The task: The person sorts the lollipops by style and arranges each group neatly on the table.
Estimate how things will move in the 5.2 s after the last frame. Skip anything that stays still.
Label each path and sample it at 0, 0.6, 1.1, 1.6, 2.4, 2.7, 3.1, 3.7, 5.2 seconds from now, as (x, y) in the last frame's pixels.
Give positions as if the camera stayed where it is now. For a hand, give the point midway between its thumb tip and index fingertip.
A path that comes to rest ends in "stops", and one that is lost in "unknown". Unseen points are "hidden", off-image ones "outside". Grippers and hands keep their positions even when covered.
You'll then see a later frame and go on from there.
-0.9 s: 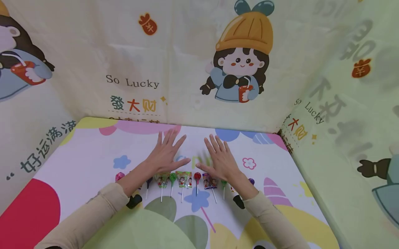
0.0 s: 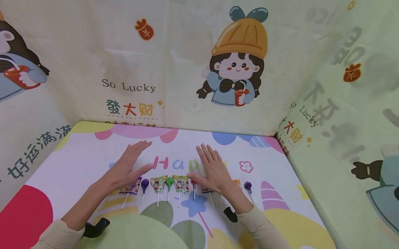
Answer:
purple flat-wrapped lollipop: (131, 187) (131, 187) (131, 187) (131, 187) (131, 187) (130, 187) (130, 186) (131, 185) (140, 165)
left hand: (150, 155) (128, 175) (127, 181) (129, 184) (130, 187) (131, 189) (130, 189) (130, 188) (140, 168)
right hand: (192, 161) (185, 166) (175, 173) (164, 180) (157, 188) stops

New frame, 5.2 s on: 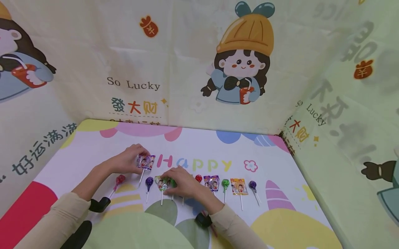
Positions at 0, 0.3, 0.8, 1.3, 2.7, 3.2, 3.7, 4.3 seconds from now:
purple flat-wrapped lollipop: (145, 163) (149, 155) (156, 149) (160, 146) stops
green flat-wrapped lollipop: (162, 184) (162, 184) (162, 184) (162, 184) (162, 183) (163, 181) (163, 181) (165, 167)
left hand: (144, 166) (149, 158) (155, 151) (158, 148) stops
right hand: (161, 188) (160, 188) (160, 188) (160, 188) (160, 186) (161, 184) (160, 183) (162, 170)

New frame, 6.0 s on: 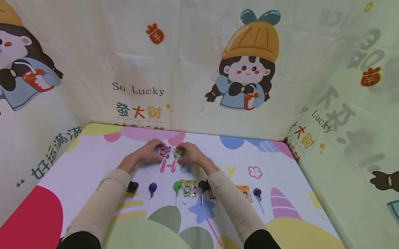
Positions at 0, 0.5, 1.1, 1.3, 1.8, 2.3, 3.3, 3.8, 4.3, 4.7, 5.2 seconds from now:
right hand: (176, 156) (176, 154) (179, 154) (179, 155) (181, 160) (184, 167) (188, 186) (187, 191) stops

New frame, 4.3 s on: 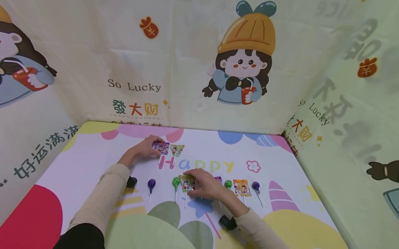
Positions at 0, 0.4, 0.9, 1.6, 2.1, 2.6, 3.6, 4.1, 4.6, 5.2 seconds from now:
green flat-wrapped lollipop: (187, 184) (187, 184) (187, 184) (187, 183) (187, 182) (188, 181) (191, 166) (193, 157) (194, 151) (192, 150)
right hand: (185, 186) (184, 187) (185, 187) (185, 186) (187, 185) (187, 184) (189, 168) (191, 159) (193, 153) (191, 151)

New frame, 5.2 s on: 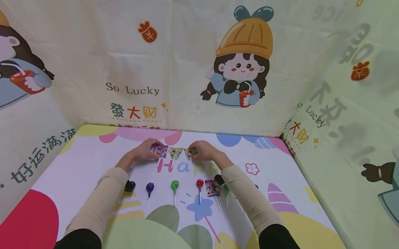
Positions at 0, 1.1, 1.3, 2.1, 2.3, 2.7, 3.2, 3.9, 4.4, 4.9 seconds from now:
right hand: (190, 154) (194, 162) (194, 166) (201, 177) (205, 180) (208, 184) (210, 190) stops

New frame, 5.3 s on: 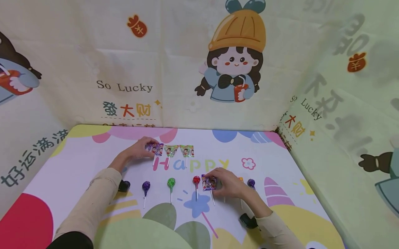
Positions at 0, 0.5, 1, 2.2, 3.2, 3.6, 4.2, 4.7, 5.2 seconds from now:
purple flat-wrapped lollipop: (209, 183) (210, 181) (211, 171) (204, 153) stops
right hand: (208, 187) (209, 185) (210, 174) (204, 155) (201, 155) (203, 153) (209, 156) (217, 164) (226, 174)

